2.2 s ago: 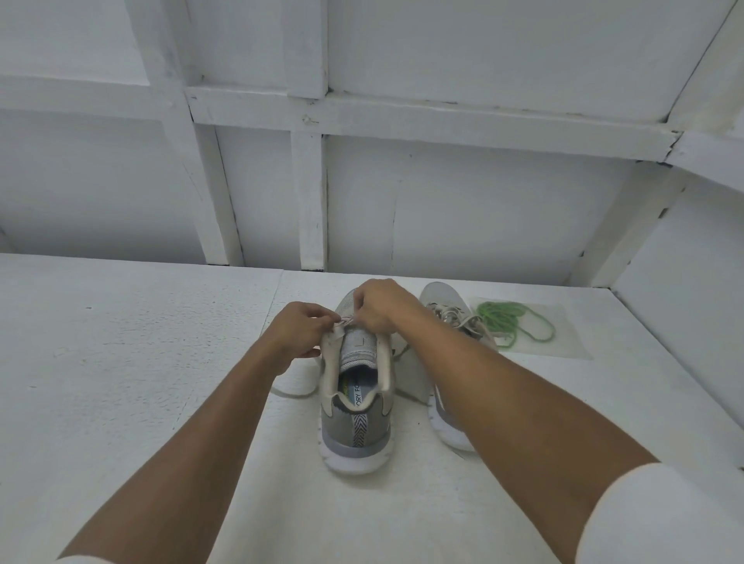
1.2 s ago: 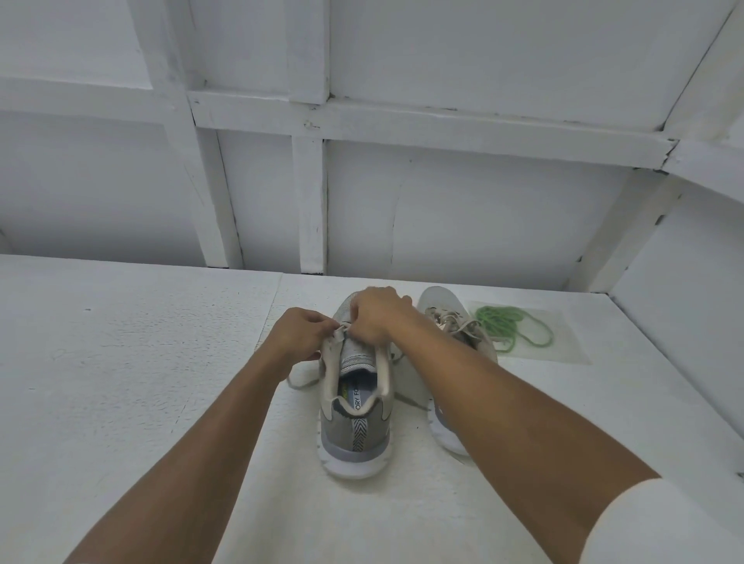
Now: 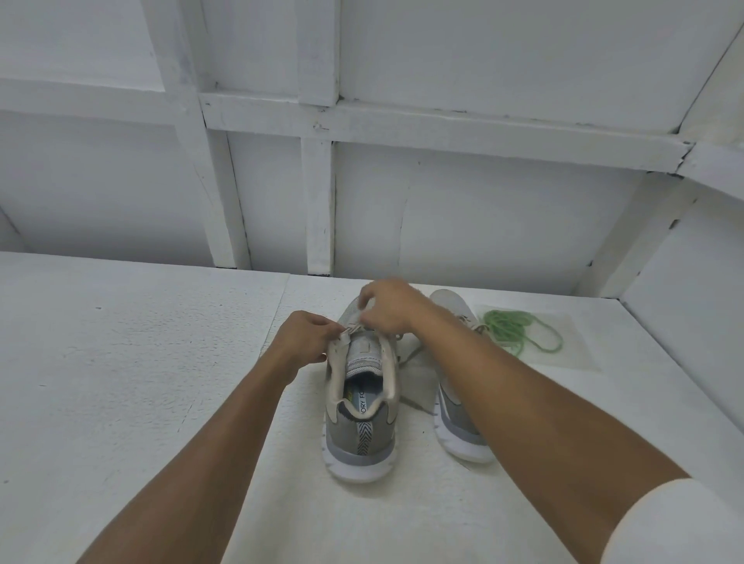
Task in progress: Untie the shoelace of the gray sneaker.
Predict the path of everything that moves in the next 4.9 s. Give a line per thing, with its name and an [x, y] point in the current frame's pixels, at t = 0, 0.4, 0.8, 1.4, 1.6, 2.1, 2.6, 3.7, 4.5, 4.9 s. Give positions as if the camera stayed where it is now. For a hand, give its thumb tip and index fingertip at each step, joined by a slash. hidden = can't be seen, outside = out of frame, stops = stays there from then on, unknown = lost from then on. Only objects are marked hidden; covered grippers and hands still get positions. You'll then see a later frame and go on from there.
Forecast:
beige shoelace: [356, 329] [373, 321] [378, 321] [399, 315] [398, 322] [381, 319] [393, 317] stops
left hand: [339, 327]/[345, 332] [338, 327]/[344, 332] [338, 325]/[346, 329] [341, 327]/[347, 332] [342, 325]/[348, 331] [364, 316]/[367, 318] [371, 323]/[367, 327] [364, 314]/[358, 321] [369, 324]/[367, 328] [368, 325]/[362, 329]
right hand: [363, 317]/[357, 308] [396, 297]/[382, 301] [408, 293]/[394, 299] [440, 274]/[427, 274] [434, 307]/[428, 310] [378, 331]/[385, 343] [409, 336]/[394, 348] [408, 337]/[398, 350] [405, 339]/[391, 352] [406, 337]/[392, 347]

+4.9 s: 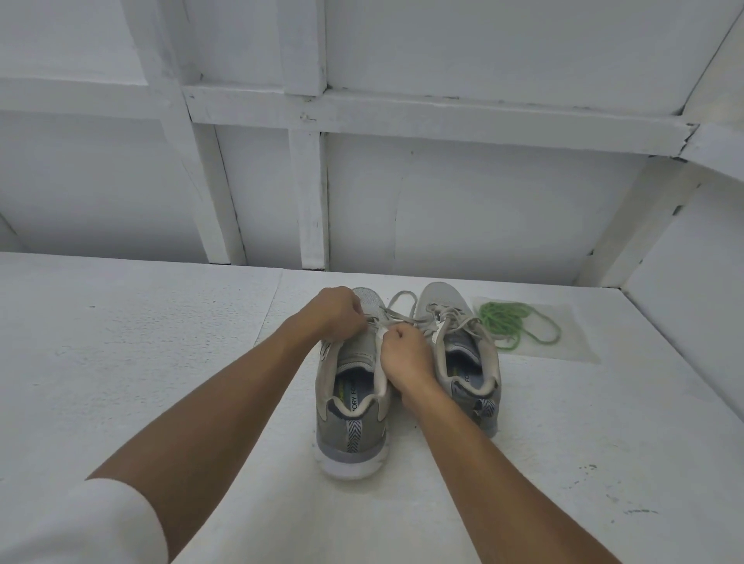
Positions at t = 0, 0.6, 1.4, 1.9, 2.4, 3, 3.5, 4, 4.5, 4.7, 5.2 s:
beige shoelace: [384, 316] [388, 316] [353, 321] [359, 318] [342, 323] [342, 322] [365, 315] [377, 310] [366, 315] [379, 314] [368, 315]
left hand: [360, 320]/[354, 324] [374, 325]/[370, 325] [305, 323]/[293, 324] [352, 316]/[344, 320] [332, 319]/[335, 331] [333, 314]/[341, 323] stops
right hand: [397, 331]/[383, 341] [397, 332]/[383, 341] [399, 331]/[384, 346] [375, 310]/[367, 304] [350, 323]/[344, 321] [356, 315]/[345, 310] [379, 286]/[374, 268] [402, 270]/[396, 260] [387, 290]/[375, 292] [397, 281]/[391, 265] [390, 291]/[375, 292]

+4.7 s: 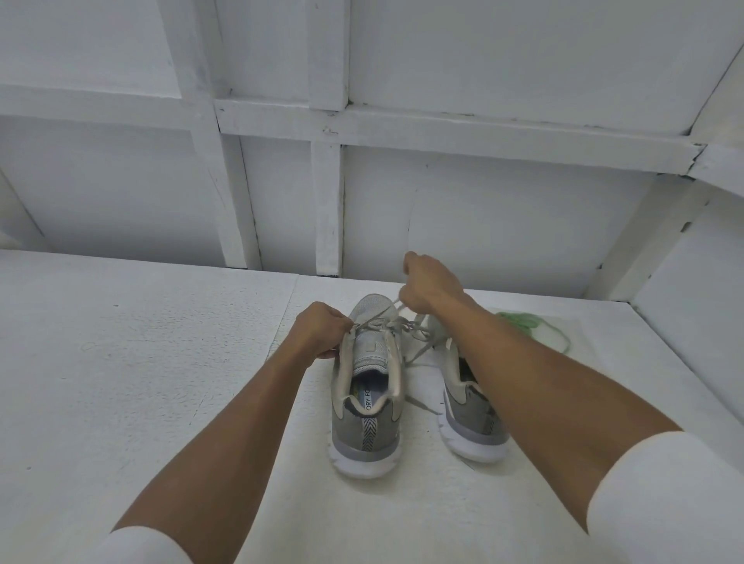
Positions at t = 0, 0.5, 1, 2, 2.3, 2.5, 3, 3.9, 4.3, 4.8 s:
beige shoelace: [393, 320] [382, 320] [410, 314] [387, 327] [387, 325] [379, 323] [403, 312] [402, 316] [341, 310] [387, 325]
left hand: [348, 321]/[354, 328] [348, 321]/[353, 327] [348, 324]/[353, 329] [385, 330]/[381, 327] [384, 325]/[377, 326] [358, 307]/[357, 316] [380, 326]/[374, 328] [386, 331]/[380, 330] [306, 265]/[298, 262] [373, 321]/[367, 323]
right hand: [412, 289]/[406, 273] [405, 298]/[390, 299] [462, 260]/[450, 260] [395, 325]/[395, 331] [401, 332]/[399, 336] [402, 331]/[399, 334] [402, 330]/[401, 342] [404, 332]/[403, 332] [412, 336]/[404, 335] [411, 334]/[402, 333]

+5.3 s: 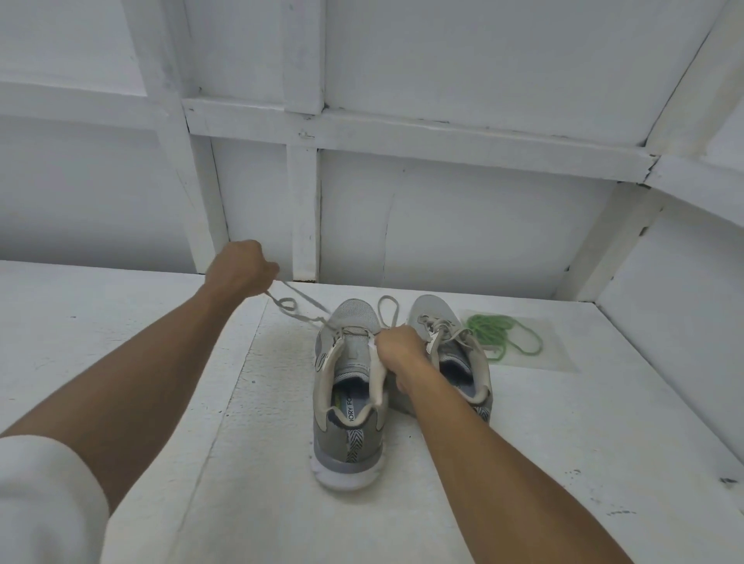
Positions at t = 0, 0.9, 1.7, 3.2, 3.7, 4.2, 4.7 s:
beige shoelace: [310, 312] [355, 328] [357, 329] [381, 325] [374, 331] [378, 331] [392, 316]
left hand: [264, 265]/[254, 268] [343, 319]/[325, 335] [336, 335]/[326, 340] stops
right hand: [392, 339]/[383, 337] [369, 329]/[373, 332] [377, 322]/[375, 322] [400, 294]/[393, 294] [378, 325]/[377, 323] [377, 322]/[371, 312] [414, 281]/[405, 258]

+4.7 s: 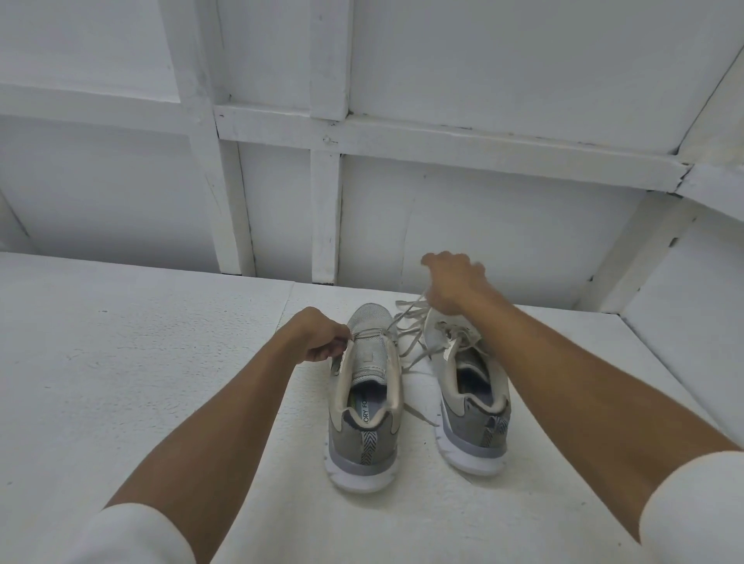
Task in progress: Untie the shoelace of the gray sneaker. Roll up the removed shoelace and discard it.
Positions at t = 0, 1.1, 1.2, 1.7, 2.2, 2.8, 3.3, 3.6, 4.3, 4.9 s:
gray sneaker: [365, 400] [381, 399] stops
beige shoelace: [409, 321] [426, 302] [436, 303] [452, 306] [485, 292] [509, 340] [489, 342] [483, 327] [501, 345] [513, 334]
left hand: [350, 338]/[345, 345] [430, 280]/[431, 305] [434, 273]/[439, 301] [439, 265]/[444, 294] [457, 282]/[460, 308] [502, 316]/[528, 366] [492, 308]/[497, 361] [452, 261]/[464, 281] [492, 313]/[489, 367] [514, 296]/[510, 354]
right hand: [433, 287]/[424, 264] [435, 259]/[432, 263] [439, 260]/[433, 264] [465, 273]/[462, 288] [505, 276]/[492, 290] [511, 289]/[500, 308] [496, 316]/[486, 331] [484, 345]/[466, 349] [517, 308]/[501, 321] [508, 311]/[492, 322]

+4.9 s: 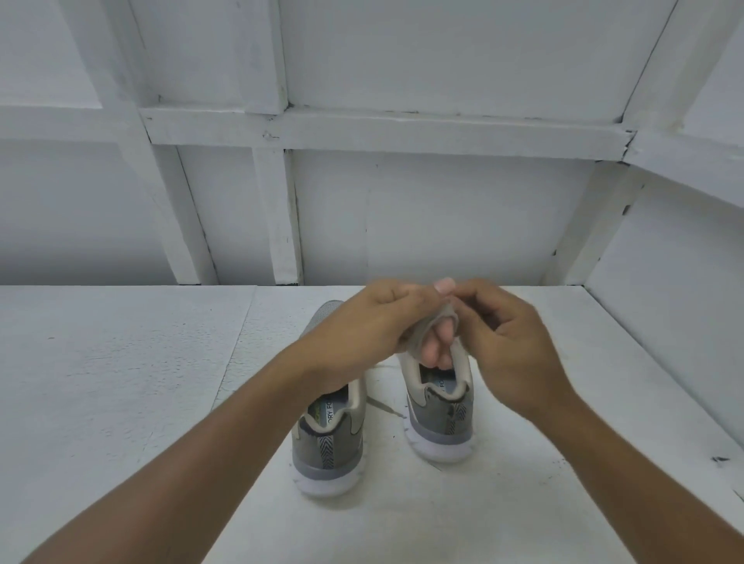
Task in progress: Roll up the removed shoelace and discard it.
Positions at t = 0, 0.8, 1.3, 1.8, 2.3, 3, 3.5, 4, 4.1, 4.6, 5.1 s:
beige shoelace: [432, 326] [450, 315] [516, 340] [518, 401] [511, 415] stops
beige shoelace: [423, 333] [423, 333] [423, 333] [423, 333] [423, 333] [423, 333] [428, 345] [420, 349] [427, 345] [418, 351] [414, 349]
left hand: [446, 283]/[447, 343] [440, 274]/[437, 326] [427, 333]/[422, 310] [432, 348]/[410, 343] [421, 355]/[409, 357] [428, 377]/[417, 378] [418, 345]/[410, 369] [395, 362]/[404, 374] [394, 362]/[407, 382] [393, 361]/[406, 380] [397, 359]/[404, 370]
right hand: [447, 299]/[432, 311] [450, 323]/[445, 325] [526, 330]/[525, 335] [521, 391]/[525, 397] [450, 349]/[458, 329] [452, 373]/[451, 351] [429, 358]/[428, 354] [412, 358]/[417, 361] [429, 334]/[430, 339] [424, 358]/[424, 356] [412, 357]/[414, 356]

